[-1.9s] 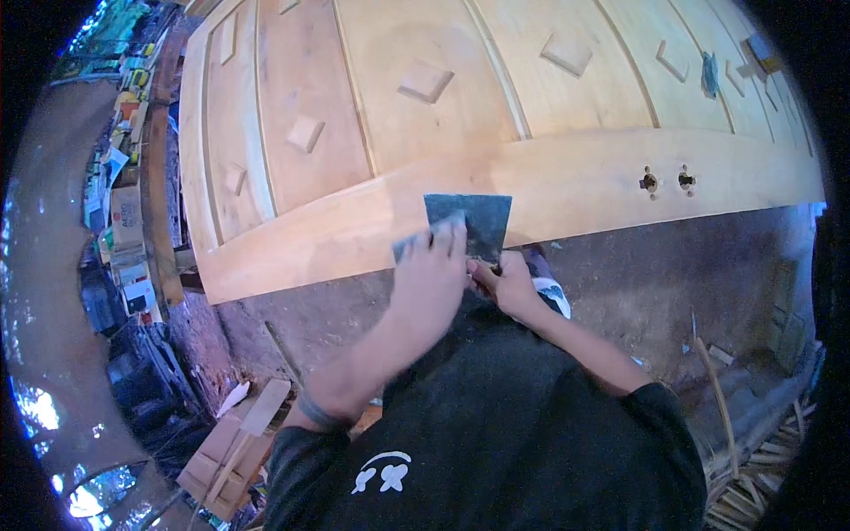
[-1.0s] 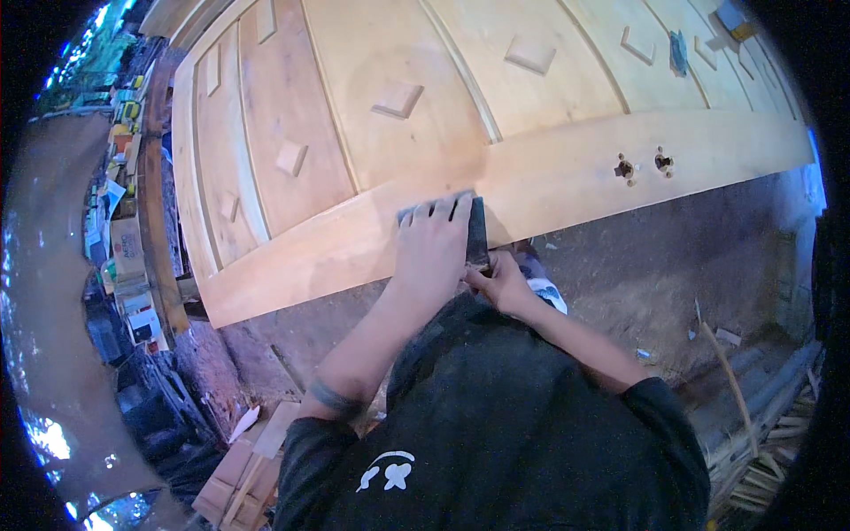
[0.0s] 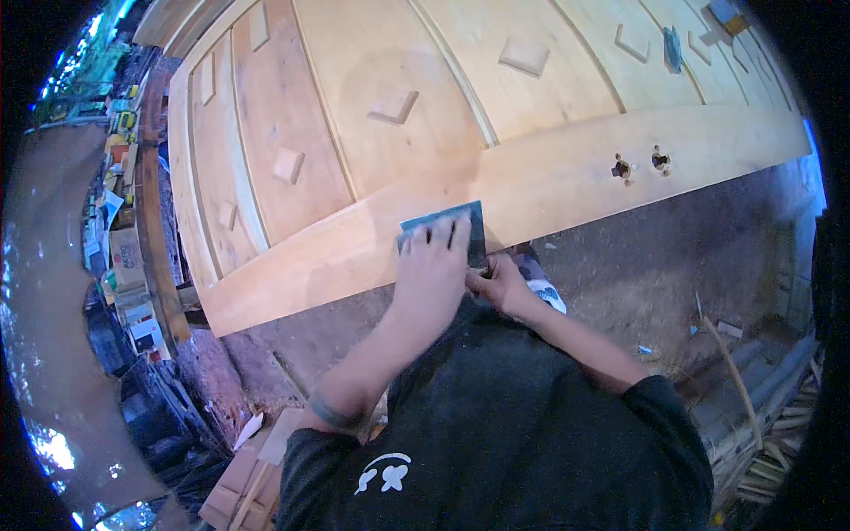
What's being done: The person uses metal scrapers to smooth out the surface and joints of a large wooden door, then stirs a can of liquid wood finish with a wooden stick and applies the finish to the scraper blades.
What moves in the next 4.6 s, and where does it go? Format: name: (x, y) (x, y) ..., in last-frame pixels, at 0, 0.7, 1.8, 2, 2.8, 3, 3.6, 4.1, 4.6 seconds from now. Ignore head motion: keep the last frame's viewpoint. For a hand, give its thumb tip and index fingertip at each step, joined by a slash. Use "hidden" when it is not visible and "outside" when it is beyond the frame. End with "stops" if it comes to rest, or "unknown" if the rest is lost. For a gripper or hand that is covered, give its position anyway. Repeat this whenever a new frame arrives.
metal scraper blade: (474, 231) (519, 251) (500, 215) (452, 226) (456, 277) (458, 278) (463, 283) (492, 266) (443, 254)
metal scraper blade: (433, 232) (415, 286) (380, 258) (379, 258) (403, 263) (402, 256) (443, 277) (454, 276) (339, 289)
left hand: (459, 270)/(463, 215) (412, 305)/(428, 276) (367, 262)/(371, 255) (370, 262)/(371, 251) (417, 284)/(420, 251) (414, 283)/(412, 251) (435, 312)/(442, 292) (462, 296)/(465, 281) (344, 332)/(344, 300)
right hand: (463, 282)/(463, 281) (531, 290)/(536, 295) (503, 270)/(521, 271) (494, 256)/(503, 258) (466, 291)/(469, 267) (466, 294)/(470, 265) (465, 303)/(468, 264) (503, 295)/(515, 264) (470, 278)/(474, 278)

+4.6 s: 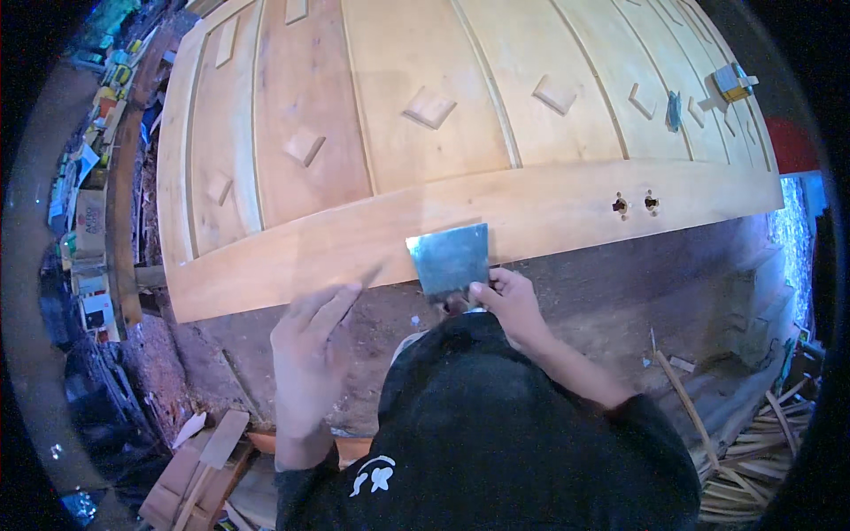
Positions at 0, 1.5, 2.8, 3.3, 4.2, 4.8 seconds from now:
metal scraper blade: (450, 262) (448, 240) (425, 237) (428, 234) (445, 243) (449, 244)
metal scraper blade: (364, 280) (428, 232) (429, 258) (428, 251) (411, 234) (408, 233)
left hand: (362, 328)/(371, 292) (442, 257)/(453, 231) (443, 288)/(455, 253) (445, 275)/(458, 244) (421, 259)/(429, 232) (420, 248)/(429, 227)
right hand: (474, 287)/(477, 288) (439, 271)/(436, 293) (440, 277)/(438, 295) (441, 274)/(440, 295) (443, 271)/(442, 293) (445, 273)/(447, 287)

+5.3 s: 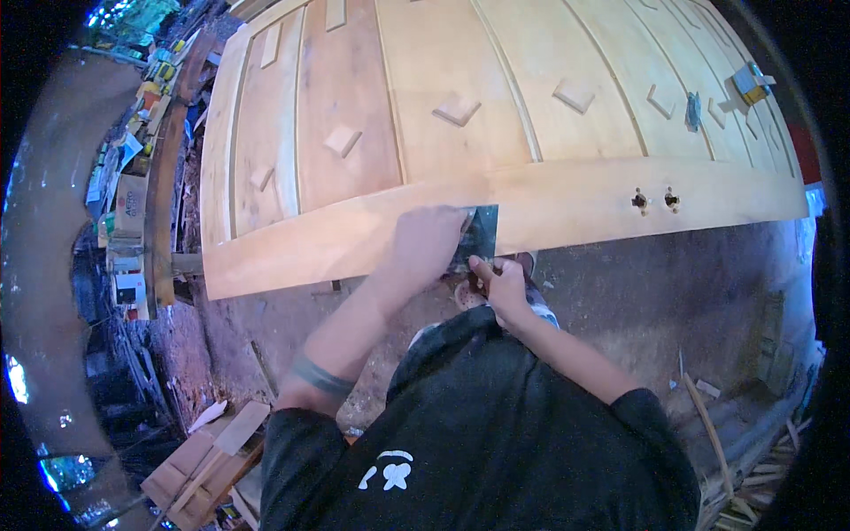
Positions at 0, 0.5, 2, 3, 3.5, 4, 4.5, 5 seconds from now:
metal scraper blade: (477, 234) (475, 252) (456, 296) (573, 176) (548, 199) stops
metal scraper blade: (462, 220) (400, 249) (436, 280) (546, 201) (588, 113) (602, 2) (613, 45) outside
left hand: (450, 229)/(460, 218) (387, 275)/(402, 246) (434, 295)/(440, 257) (572, 227)/(519, 186) (595, 124)/(579, 106) (601, 3)/(604, 2) (604, 34)/(616, 41) outside/(592, 3)
right hand: (470, 255)/(473, 275) (490, 260)/(487, 265) (477, 298)/(475, 298) (603, 185)/(592, 189) (619, 175)/(605, 170) (720, 204)/(722, 204) (721, 212)/(723, 214) (726, 204)/(726, 211)

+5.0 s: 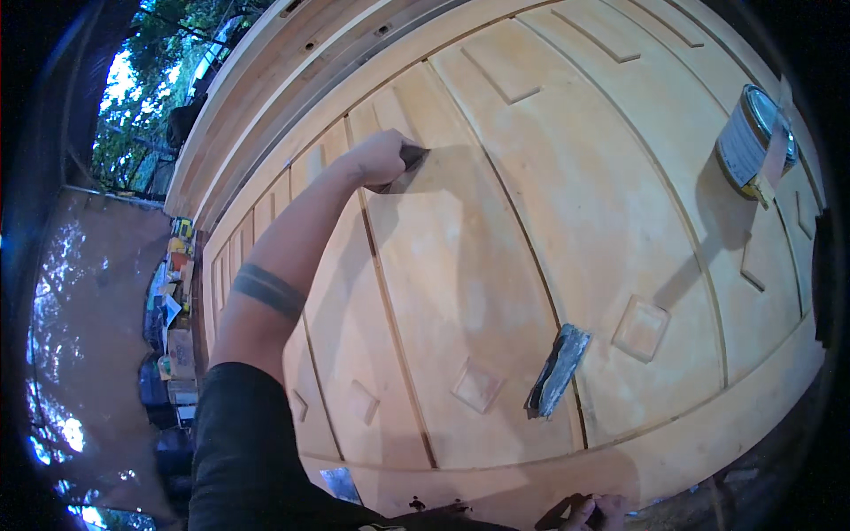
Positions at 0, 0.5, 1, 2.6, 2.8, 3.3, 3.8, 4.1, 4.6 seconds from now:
metal scraper blade: (405, 169) (405, 161) (404, 166) (406, 365) (415, 357) (405, 365) (393, 397) (417, 413) (401, 410)
left hand: (401, 171)/(423, 164) (406, 145)/(401, 144) (411, 156)/(414, 154) (391, 354)/(395, 345) (403, 346)/(404, 337) (402, 356)/(404, 343) (389, 387)/(392, 377) (410, 402)/(415, 394) (388, 396)/(397, 382)
right hand: (593, 494)/(593, 499) (585, 494)/(584, 496) (591, 496)/(588, 498) (612, 463)/(613, 468) (616, 461)/(617, 465) (595, 470)/(596, 476) (610, 465)/(609, 471) (609, 469)/(607, 474) (610, 472)/(606, 478)

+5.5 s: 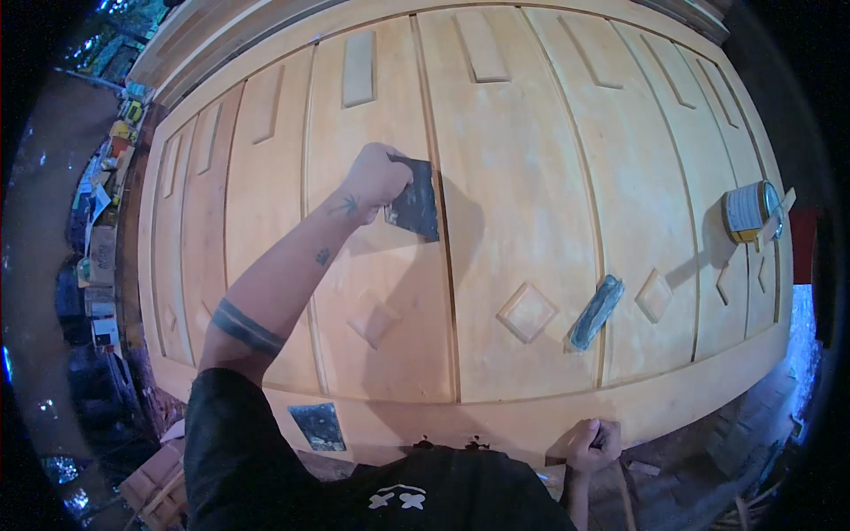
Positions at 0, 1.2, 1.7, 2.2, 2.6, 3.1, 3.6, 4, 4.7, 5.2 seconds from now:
metal scraper blade: (413, 199) (403, 55) (390, 52) (407, 51) (397, 59) (397, 44) (396, 34) (401, 32) (397, 52) (500, 375)
left hand: (408, 178)/(412, 172) (402, 35)/(401, 35) (403, 26)/(400, 27) (393, 35)/(392, 37) (394, 41)/(397, 42) (391, 25)/(391, 26) (391, 20)/(397, 21) (394, 18)/(399, 19) (389, 33)/(400, 29) (455, 364)/(477, 352)
right hand: (597, 418)/(593, 427) (599, 426)/(601, 431) (604, 407)/(605, 414) (602, 416)/(605, 418) (599, 420)/(604, 422) (603, 415)/(606, 417) (603, 420)/(604, 422) (602, 419)/(605, 420) (602, 422)/(608, 425) (515, 413)/(520, 383)

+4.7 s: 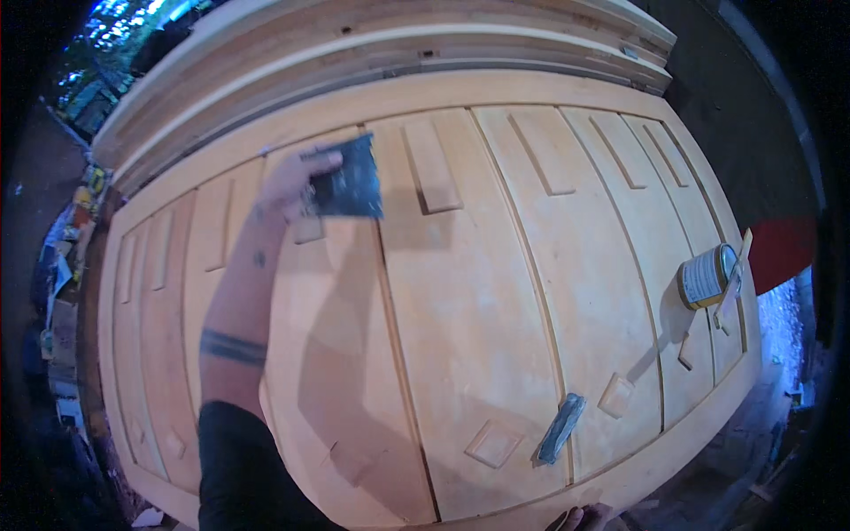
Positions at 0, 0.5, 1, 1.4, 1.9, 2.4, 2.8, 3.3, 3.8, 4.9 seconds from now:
metal scraper blade: (345, 179) (474, 502) outside outside outside outside outside outside outside outside
left hand: (338, 158)/(348, 150) (432, 503)/(451, 489) outside outside outside outside outside outside outside outside
right hand: (580, 507)/(586, 507) (493, 525)/(495, 500) outside/(453, 528) outside outside outside outside outside outside outside

